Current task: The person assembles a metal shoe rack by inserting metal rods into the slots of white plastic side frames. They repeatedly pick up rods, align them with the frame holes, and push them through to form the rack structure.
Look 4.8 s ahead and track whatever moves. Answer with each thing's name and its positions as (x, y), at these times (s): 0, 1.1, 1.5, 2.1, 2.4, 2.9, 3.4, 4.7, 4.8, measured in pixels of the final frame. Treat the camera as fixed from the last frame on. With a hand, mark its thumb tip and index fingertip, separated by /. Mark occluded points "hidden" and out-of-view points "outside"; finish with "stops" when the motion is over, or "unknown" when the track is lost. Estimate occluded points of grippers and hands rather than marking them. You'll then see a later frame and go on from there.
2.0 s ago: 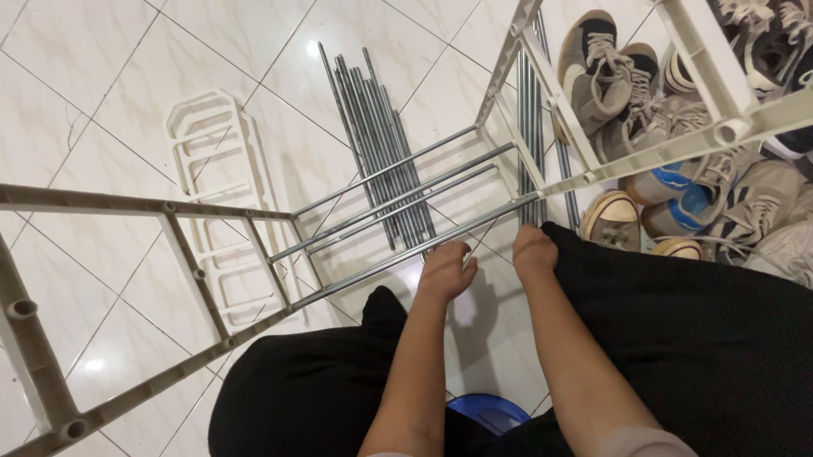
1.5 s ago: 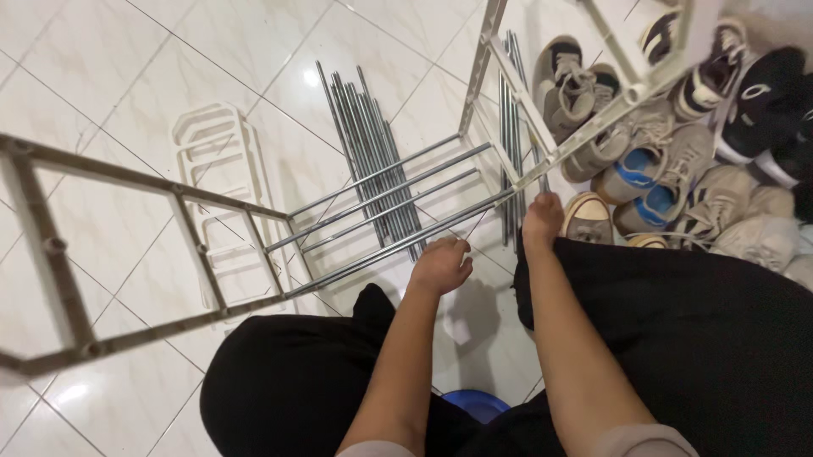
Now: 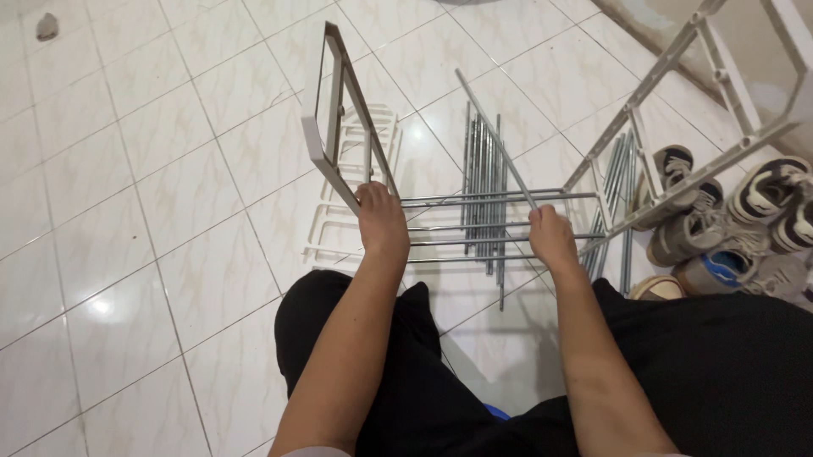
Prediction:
partly assembled shoe rack with white side frames: (480, 222) (461, 246) (461, 246) (461, 246) (461, 246) (461, 246) (465, 252) (451, 253) (451, 253)
metal rod: (498, 142) (494, 115) (460, 137) (476, 170) (477, 181) (531, 228) (530, 260) (491, 247) (489, 245)
left hand: (391, 220)/(379, 196) (431, 221)/(413, 175) (436, 184)/(412, 132) (382, 173)/(404, 129) (415, 163)/(414, 160) (465, 210)/(456, 185) (396, 243)/(359, 211) (382, 208)/(378, 201) (382, 205)/(379, 201)
right hand: (532, 213)/(539, 215) (546, 189)/(562, 205) (539, 211)/(549, 228) (575, 215)/(581, 224) (570, 216)/(580, 218) (507, 226)/(513, 219) (497, 248)/(505, 251) (442, 228)/(446, 228) (437, 227)/(446, 228)

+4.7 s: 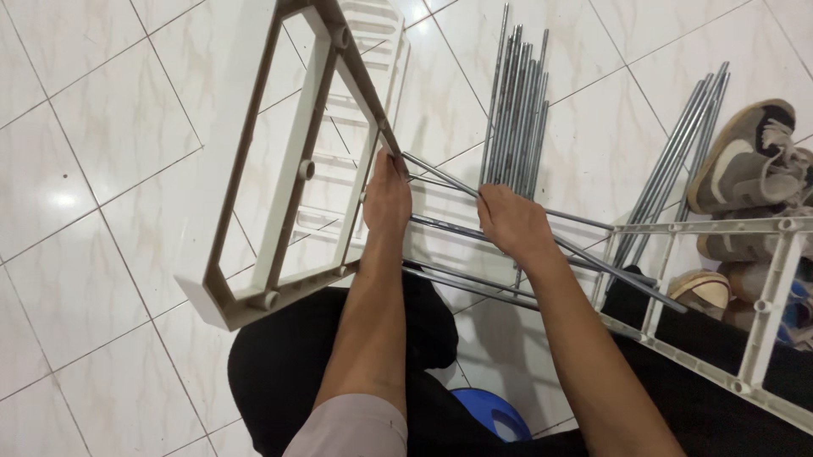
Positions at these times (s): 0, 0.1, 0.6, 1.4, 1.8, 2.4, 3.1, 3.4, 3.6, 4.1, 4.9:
metal rod: (544, 232) (543, 231) (540, 225) (547, 204) (543, 200) (541, 206) (533, 202) (545, 205) (540, 208) (531, 201) (538, 204)
left hand: (400, 165)/(395, 153) (400, 161)/(396, 153) (398, 167)/(394, 154) (399, 164)/(393, 154) (397, 166)/(393, 162) (395, 167)/(388, 155) (390, 168)/(384, 150) (395, 166)/(387, 153) (406, 174)/(391, 165) (408, 172)/(384, 160) (440, 183)/(385, 155)
right hand: (480, 201)/(485, 198) (473, 200)/(485, 199) (473, 200)/(487, 201) (477, 179)/(490, 195) (449, 192)/(456, 173) (443, 172)/(456, 188) (440, 192)/(457, 181) (450, 180)/(460, 181) (445, 173)/(457, 188) (448, 195)/(450, 176) (462, 178)/(467, 195)

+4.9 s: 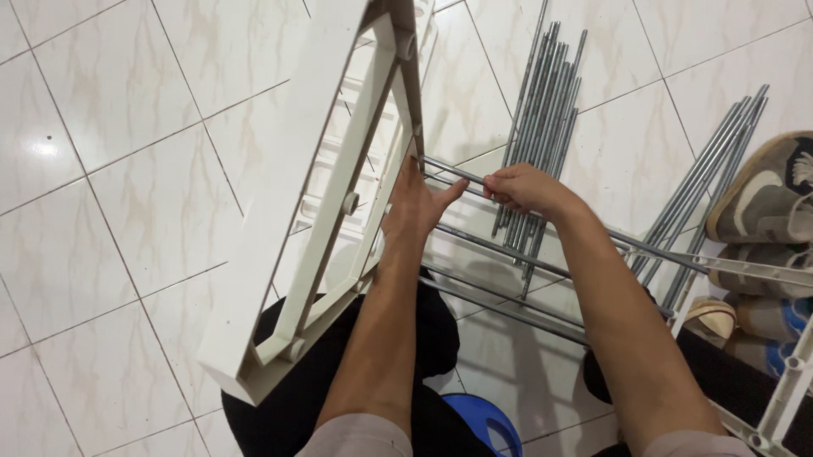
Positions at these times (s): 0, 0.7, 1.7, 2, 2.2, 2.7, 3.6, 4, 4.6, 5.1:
metal rod: (563, 213) (560, 209) (561, 207) (556, 208) (557, 211) (565, 209) (565, 207) (562, 206) (563, 206) (548, 204)
left hand: (467, 185)/(410, 149) (466, 176)/(411, 155) (460, 169)/(411, 158) (460, 170)/(410, 156) (459, 167)/(413, 149) (459, 168)/(414, 156) (450, 158)/(412, 145) (444, 158)/(413, 151) (435, 155)/(414, 147) (437, 158)/(413, 149)
right hand: (486, 179)/(488, 197) (526, 200)/(537, 201) (514, 198)/(520, 189) (509, 194)/(512, 199) (505, 187)/(509, 203) (494, 191)/(506, 188) (492, 188)/(507, 188) (491, 173)/(505, 192) (509, 196)/(517, 191) (542, 203)/(557, 210)

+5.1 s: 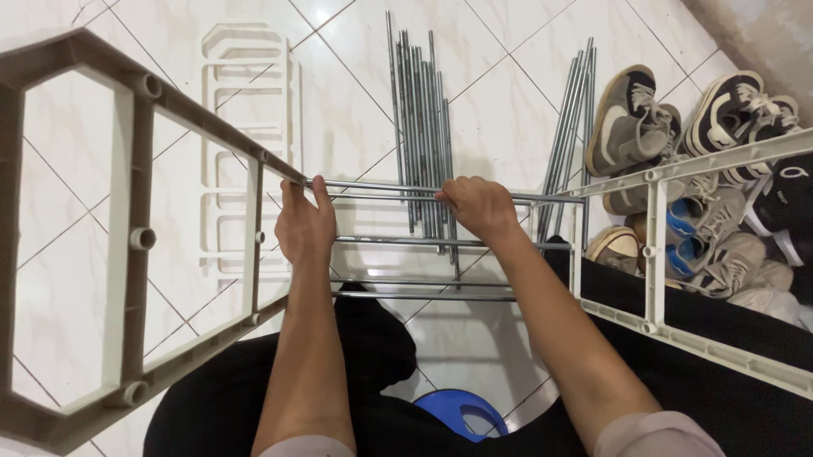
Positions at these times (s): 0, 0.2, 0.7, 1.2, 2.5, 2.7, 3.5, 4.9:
partly assembled shoe rack with white side frames: (419, 241) (417, 242) (423, 228) (432, 226) (474, 262) (472, 264) (466, 261) (464, 264)
metal rod: (445, 192) (444, 191) (451, 181) (444, 178) (442, 211) stops
left hand: (319, 178)/(298, 175) (327, 179)/(296, 174) (355, 186)/(287, 177) (466, 209)/(447, 182) (583, 211)/(560, 211) (580, 210)/(561, 207) (573, 207)/(559, 206) (566, 198)/(548, 200)
right hand: (437, 193)/(453, 196) (437, 189)/(451, 199) (484, 198)/(499, 181) (551, 213)/(580, 200) (574, 224)/(575, 211) (572, 224)/(576, 211) (585, 208)/(574, 205) (582, 187)/(568, 194)

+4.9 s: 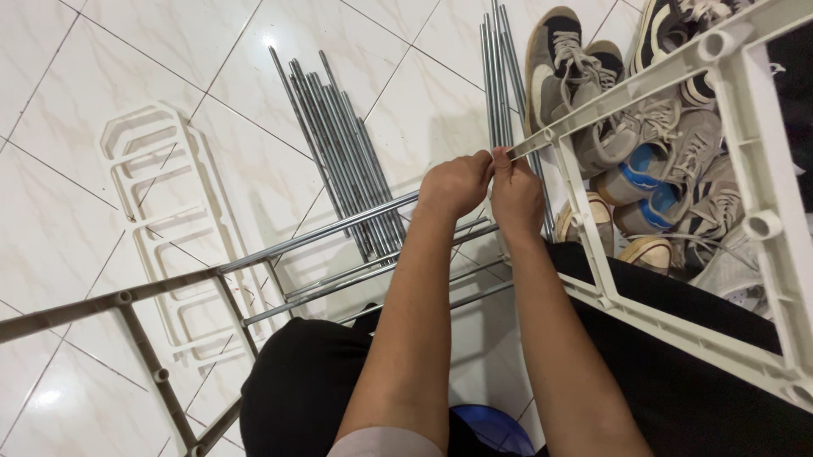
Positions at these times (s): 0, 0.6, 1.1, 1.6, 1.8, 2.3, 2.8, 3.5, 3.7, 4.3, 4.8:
partly assembled shoe rack with white side frames: (387, 267) (384, 254) (373, 262) (369, 264) (369, 262) (368, 265) (366, 265) (354, 217) (354, 217) (347, 197) (336, 192)
metal rod: (362, 216) (361, 206) (353, 211) (351, 213) (352, 208) (349, 212) (350, 212) (317, 140) stops
left hand: (493, 164)/(481, 170) (437, 182)/(412, 184) (437, 183)/(418, 188) (437, 183)/(418, 189) (435, 179)/(418, 187) (436, 181)/(417, 187) (435, 181)/(418, 188) (429, 202)/(409, 172) (449, 225)/(418, 174) (412, 236)/(388, 180) (420, 213)/(393, 178)
right hand: (499, 149)/(498, 159) (466, 162)/(512, 154) (468, 160)/(500, 154) (466, 161)/(498, 154) (455, 164)/(500, 154) (454, 167)/(491, 160) (452, 168)/(492, 161) (439, 204)/(448, 179) (444, 221)/(439, 197) (448, 219)/(446, 208) (484, 244)/(492, 241)

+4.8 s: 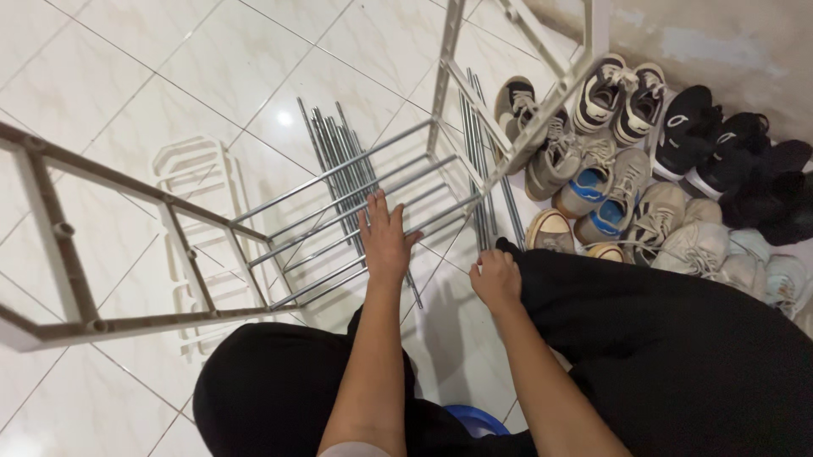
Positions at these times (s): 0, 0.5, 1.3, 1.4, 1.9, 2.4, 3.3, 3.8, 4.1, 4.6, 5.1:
metal rod: hidden hidden hidden hidden (506, 160) (742, 170) (283, 162) (335, 212) (317, 231) (335, 242) (340, 242)
left hand: (421, 235)/(400, 206) (458, 287)/(457, 271) (455, 281)/(454, 270) (456, 279)/(456, 266) (465, 271)/(463, 257) (468, 251)/(468, 239) (254, 312)/(238, 304) (244, 294)/(243, 291) (236, 304)/(236, 297) (218, 314)/(198, 318) (222, 299)/(210, 292)
right hand: (473, 266)/(481, 264) (481, 272)/(486, 260) (479, 268)/(490, 262) (483, 264)/(493, 258) (516, 224)/(509, 235) (730, 211)/(745, 115) (270, 247)/(276, 232) (281, 260)/(303, 265) (256, 296)/(251, 272) (270, 276)/(271, 267) (268, 280)/(269, 268)

